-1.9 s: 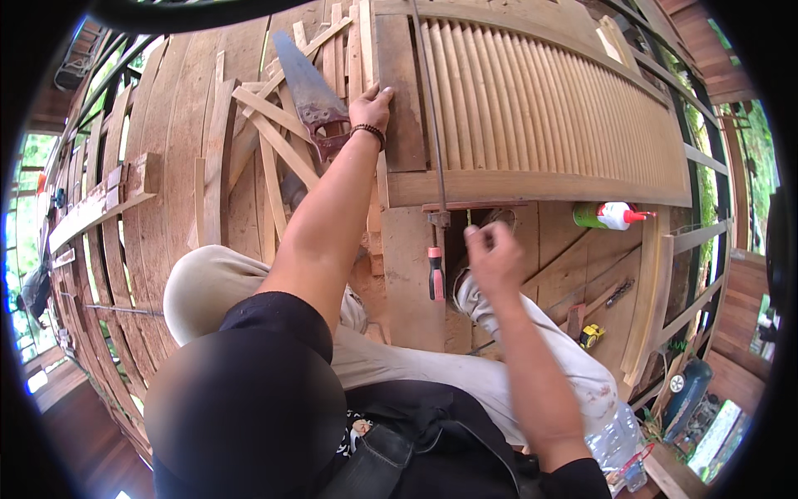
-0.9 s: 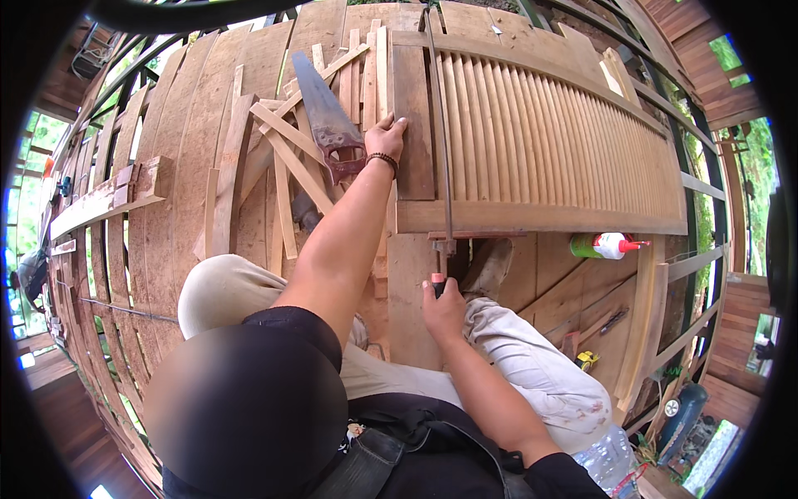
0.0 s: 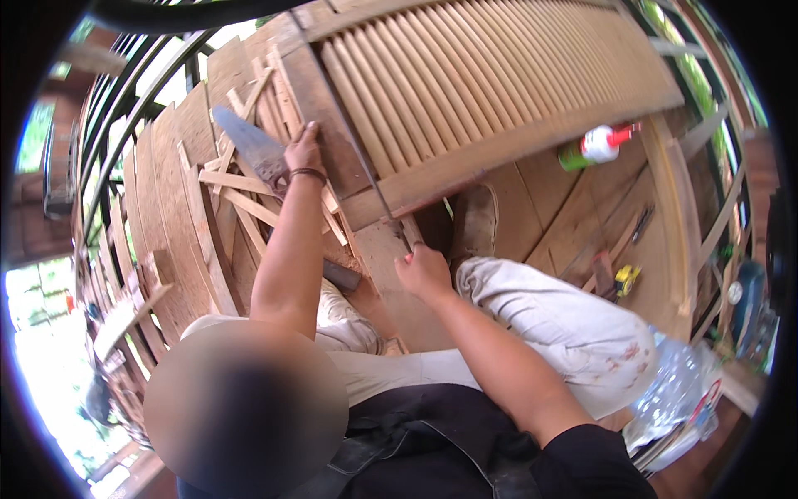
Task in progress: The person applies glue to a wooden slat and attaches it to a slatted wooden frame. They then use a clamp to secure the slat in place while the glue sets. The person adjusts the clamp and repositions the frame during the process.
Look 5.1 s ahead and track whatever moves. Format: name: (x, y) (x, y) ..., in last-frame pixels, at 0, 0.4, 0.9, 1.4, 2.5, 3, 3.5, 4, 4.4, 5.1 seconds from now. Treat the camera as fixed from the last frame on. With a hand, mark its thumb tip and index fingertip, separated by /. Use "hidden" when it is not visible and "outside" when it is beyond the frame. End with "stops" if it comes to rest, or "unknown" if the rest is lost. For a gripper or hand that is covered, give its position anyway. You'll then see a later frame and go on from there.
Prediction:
louvered wooden shutter frame: (468, 85) (448, 101) (452, 95) (470, 78) (455, 70) stops
metal bar clamp with pink and black handle: (362, 168) (339, 178) (344, 176) (372, 159) (392, 149) stops
left hand: (315, 120)/(312, 119) (300, 128)/(302, 126) (302, 126)/(302, 124) (320, 120)/(313, 120) (327, 116)/(318, 116) stops
right hand: (400, 259)/(411, 258) (385, 261)/(398, 264) (388, 259)/(399, 263) (400, 253)/(413, 259) (407, 250)/(422, 260) (405, 248)/(424, 256) (402, 249)/(418, 261) (403, 249)/(419, 260) (416, 251)/(428, 254) (379, 182)/(391, 167)

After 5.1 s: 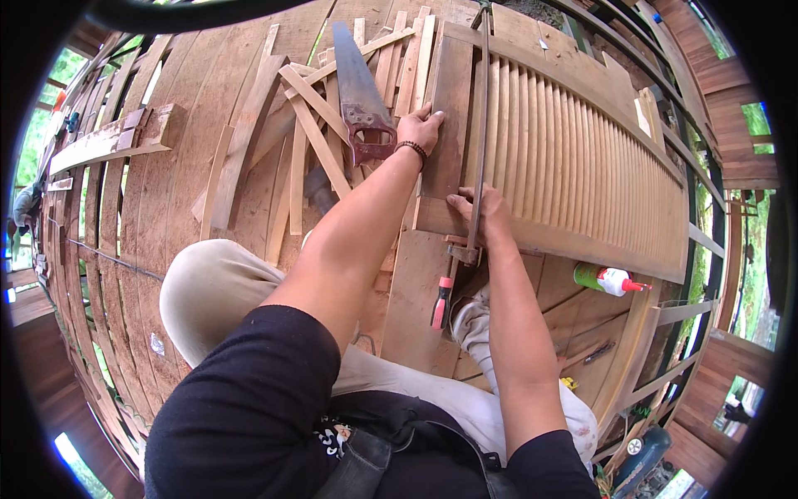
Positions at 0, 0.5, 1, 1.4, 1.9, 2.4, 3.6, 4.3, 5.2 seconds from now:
thin reddish-brown wood block: (480, 245) (480, 245) (487, 244) (497, 248) stops
right hand: (450, 199)/(463, 193) (451, 201)/(464, 194) (505, 238)/(510, 240) (428, 282)/(441, 290) (423, 280)/(429, 286) (423, 279)/(424, 287) (425, 278)/(433, 283) (426, 276)/(436, 284) (427, 277)/(429, 286)

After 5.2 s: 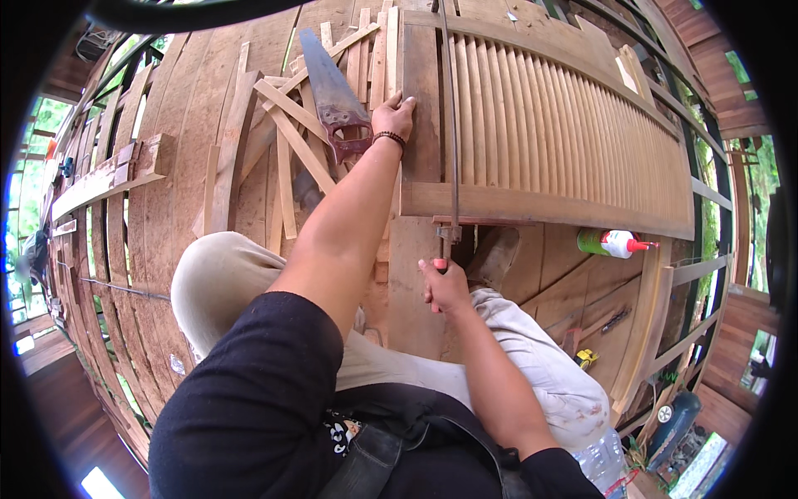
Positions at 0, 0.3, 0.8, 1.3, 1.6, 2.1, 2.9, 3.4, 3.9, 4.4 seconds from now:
left hand: (414, 96)/(400, 90) (414, 98)/(401, 99) (413, 98)/(403, 101) (464, 88)/(465, 103) (462, 94)/(455, 98) (461, 92)/(458, 100) (470, 96)/(458, 96) (473, 98)/(462, 99) (471, 98)/(460, 98) (476, 105)/(466, 117)

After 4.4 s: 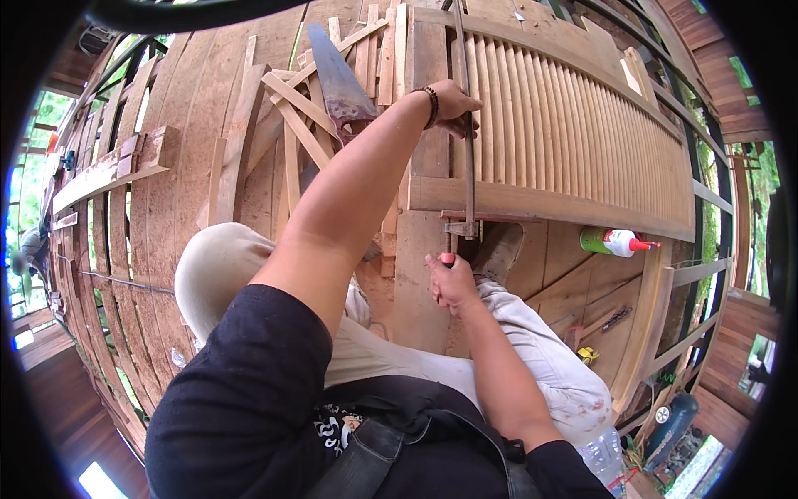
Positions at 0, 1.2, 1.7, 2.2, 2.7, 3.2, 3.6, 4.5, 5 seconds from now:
louvered wooden shutter frame: (549, 127) (549, 127) (549, 127) (554, 127) (562, 132) (565, 132) (562, 133) (556, 139) (559, 140)
left hand: (483, 104)/(473, 115) (424, 141)/(418, 169) (402, 136)/(405, 165) (438, 145)/(420, 155) (448, 152)/(416, 159) (441, 144)/(414, 149) (438, 140)/(408, 148) stops

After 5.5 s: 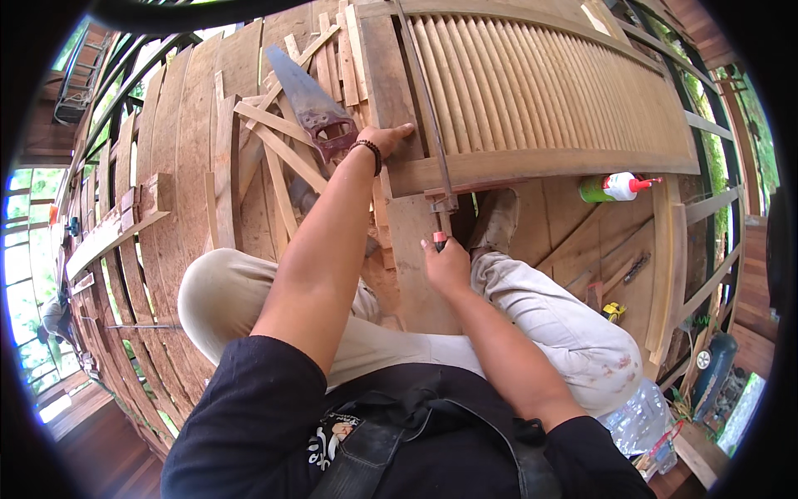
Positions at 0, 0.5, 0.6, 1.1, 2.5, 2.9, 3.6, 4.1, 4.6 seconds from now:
metal bar clamp with pink and black handle: (439, 137) (442, 139) (441, 139) (441, 138) (450, 127) (457, 123) (457, 126) (461, 126) (452, 126)
right hand: (423, 244)/(439, 245) (427, 243)/(441, 249) (425, 243)/(438, 250) (426, 243)/(440, 247) (432, 243)/(440, 257) (439, 241)/(449, 252) (435, 243)/(445, 252) (438, 242)/(448, 251) (431, 236)/(440, 240)

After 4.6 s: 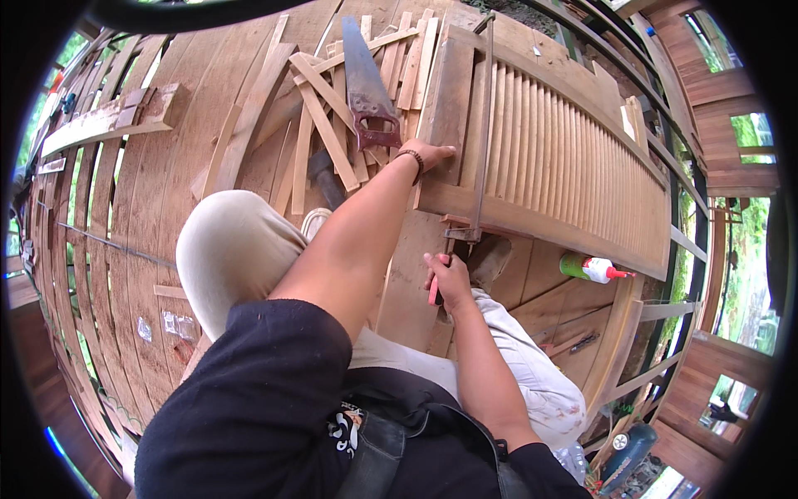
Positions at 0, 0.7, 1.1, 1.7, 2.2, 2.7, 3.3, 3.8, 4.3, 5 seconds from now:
louvered wooden shutter frame: (557, 152) (561, 159) (580, 160) (622, 167) (628, 104) (629, 74) (632, 47) (630, 44) (634, 35) (642, 35)
metal bar clamp with pink and black handle: (484, 166) (489, 167) (523, 162) (614, 192) (709, 71) outside hidden hidden hidden hidden
thin reddish-brown wood block: (491, 228) (491, 228) (531, 222) (602, 229) (669, 126) hidden hidden hidden hidden hidden
left hand: (451, 151)/(420, 154) (450, 140)/(431, 154) (472, 123)/(450, 122) (489, 137)/(513, 114) (551, 97)/(544, 64) (569, 21)/outside outside outside outside outside
right hand: (427, 255)/(432, 262) (439, 248)/(440, 256) (481, 259)/(472, 253) (599, 277)/(554, 266) (745, 147)/(706, 145) unknown

